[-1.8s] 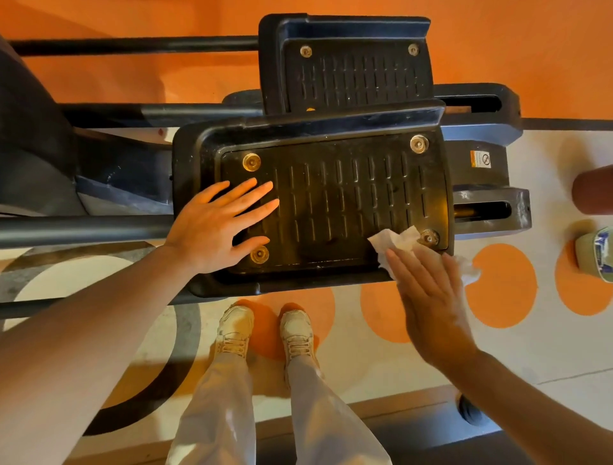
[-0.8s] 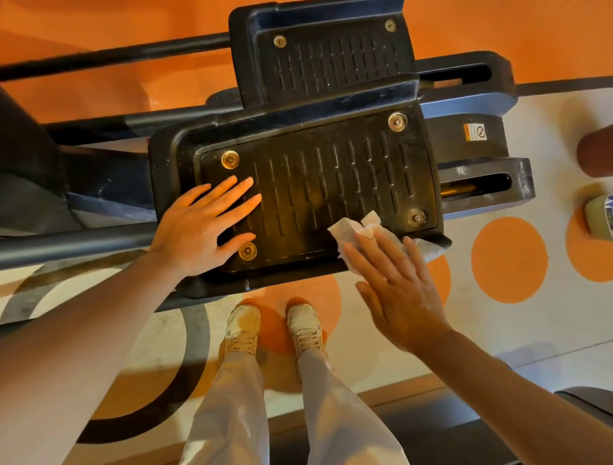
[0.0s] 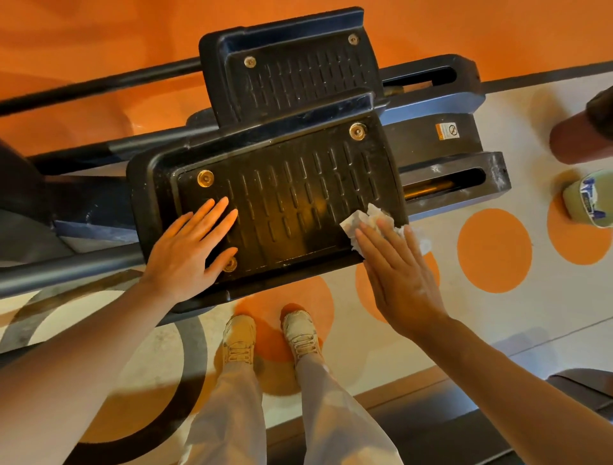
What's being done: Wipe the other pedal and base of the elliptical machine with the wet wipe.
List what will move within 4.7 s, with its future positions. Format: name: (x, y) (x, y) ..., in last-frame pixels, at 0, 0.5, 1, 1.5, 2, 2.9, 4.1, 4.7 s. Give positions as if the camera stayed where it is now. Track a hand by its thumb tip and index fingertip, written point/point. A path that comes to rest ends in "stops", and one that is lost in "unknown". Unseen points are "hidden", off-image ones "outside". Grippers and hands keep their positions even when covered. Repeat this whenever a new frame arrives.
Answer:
white wet wipe: (375, 232) (368, 241) (448, 190) (505, 119) (541, 92) (450, 156) (383, 186) (389, 182)
left hand: (233, 248)/(230, 212) (282, 243)/(279, 210) (386, 202)/(380, 173) (442, 131)/(433, 111) (473, 121)/(457, 103) (427, 201)/(413, 189) (369, 201)/(351, 190) (367, 199)/(353, 189)
right hand: (368, 261)/(360, 229) (368, 277)/(352, 251) (441, 211)/(428, 190) (495, 127)/(481, 122) (535, 107)/(520, 96) (462, 171)/(443, 156) (386, 196)/(367, 186) (384, 197)/(372, 179)

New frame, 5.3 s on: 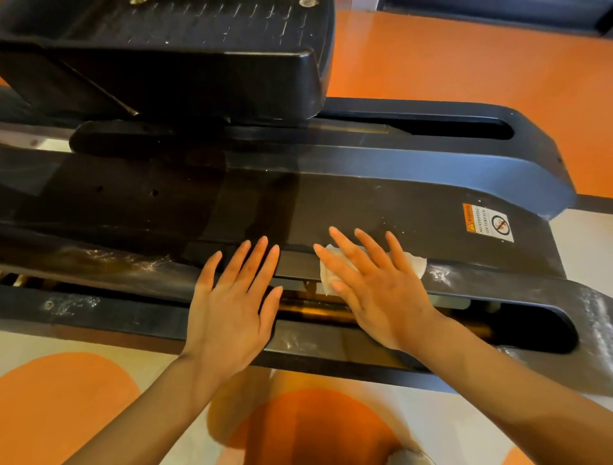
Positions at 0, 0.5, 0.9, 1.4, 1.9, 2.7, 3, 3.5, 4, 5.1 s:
white wet wipe: (366, 269) (425, 276) (494, 285) (506, 290) (511, 293) (538, 289) (502, 293) (536, 288) (549, 292) (539, 343)
right hand: (339, 294)/(326, 249) (387, 278)/(377, 246) (456, 282)/(451, 252) (471, 285)/(471, 251) (481, 287)/(479, 248) (521, 285)/(526, 249) (472, 291)/(476, 252) (516, 279)/(530, 246) (531, 284)/(528, 248) (521, 364)/(512, 315)

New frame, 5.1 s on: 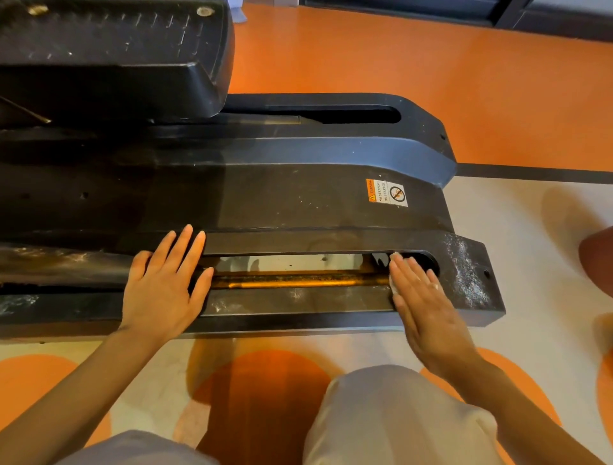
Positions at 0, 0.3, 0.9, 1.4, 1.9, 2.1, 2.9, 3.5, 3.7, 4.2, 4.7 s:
white wet wipe: (408, 278) (386, 293) (360, 296) (311, 297) (269, 297) (290, 298) (240, 305) (219, 294) (218, 299) (222, 306) (232, 303)
left hand: (209, 268)/(199, 240) (210, 268)/(198, 239) (209, 269)/(198, 240) (208, 271)/(197, 242) (204, 271)/(197, 242) (198, 271)/(194, 243) (185, 279)/(189, 252) (175, 290)/(180, 260) (180, 296)/(185, 267) (213, 321)/(216, 288) (228, 311)/(219, 280)
right hand: (397, 295)/(392, 261) (368, 313)/(371, 276) (345, 315)/(342, 276) (297, 327)/(294, 280) (258, 328)/(248, 283) (280, 329)/(269, 287) (238, 336)/(226, 295) (207, 334)/(193, 291) (224, 320)/(197, 274) (236, 319)/(209, 275) (275, 326)/(264, 285)

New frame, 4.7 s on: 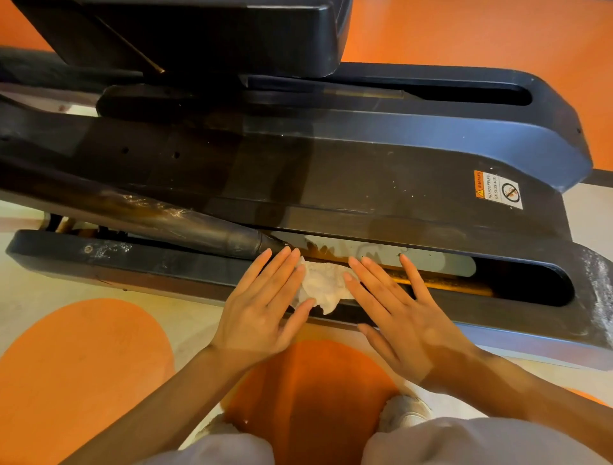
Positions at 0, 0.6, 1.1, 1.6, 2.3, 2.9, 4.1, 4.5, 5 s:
white wet wipe: (316, 286) (310, 285) (293, 279) (266, 286) (240, 281) (215, 277) (134, 254) (132, 255) (123, 251)
left hand: (312, 294)/(304, 259) (311, 302)/(318, 270) (298, 293)/(301, 263) (271, 302)/(276, 272) (249, 294)/(248, 263) (222, 289)/(217, 261) (146, 248)/(113, 231) (145, 251)/(112, 233) (134, 250)/(95, 241)
right hand: (358, 320)/(349, 272) (358, 319)/(353, 271) (341, 285)/(338, 250) (332, 287)/(328, 254) (307, 283)/(305, 258) (307, 281)/(306, 255) (308, 283)/(311, 261) stops

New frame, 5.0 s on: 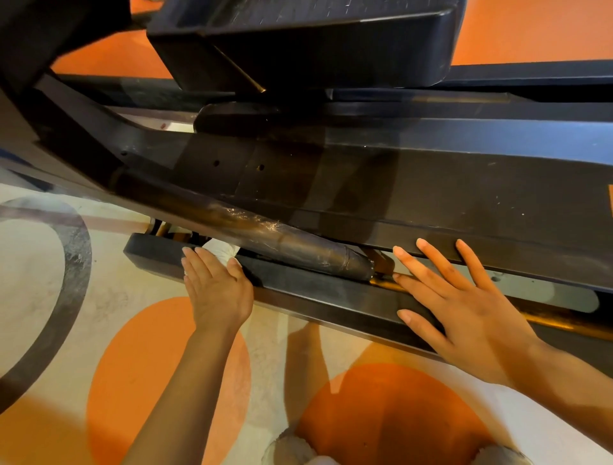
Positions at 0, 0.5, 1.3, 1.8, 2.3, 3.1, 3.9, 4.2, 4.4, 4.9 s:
white wet wipe: (216, 257) (193, 251) (193, 249) (244, 271) (261, 281) (166, 188) (203, 194) (249, 212) (227, 203) (301, 233)
left hand: (225, 258)/(193, 247) (204, 246)/(173, 238) (203, 252)/(177, 237) (265, 278)/(238, 250) (281, 296)/(268, 261) (187, 203)/(178, 169) (228, 205)/(228, 193) (261, 224)/(266, 204) (249, 214)/(251, 194) (319, 249)/(320, 227)

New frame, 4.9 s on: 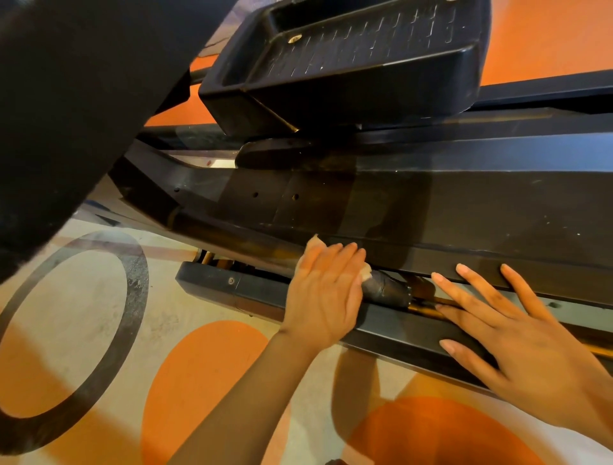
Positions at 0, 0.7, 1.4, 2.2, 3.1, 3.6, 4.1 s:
white wet wipe: (335, 260) (364, 274) (359, 278) (339, 276) (364, 279) (344, 262) (370, 279)
left hand: (354, 276)/(354, 253) (388, 290)/(389, 256) (380, 282)/(378, 244) (366, 283)/(367, 249) (394, 282)/(384, 250) (348, 241)/(330, 212) (408, 269)/(375, 223)

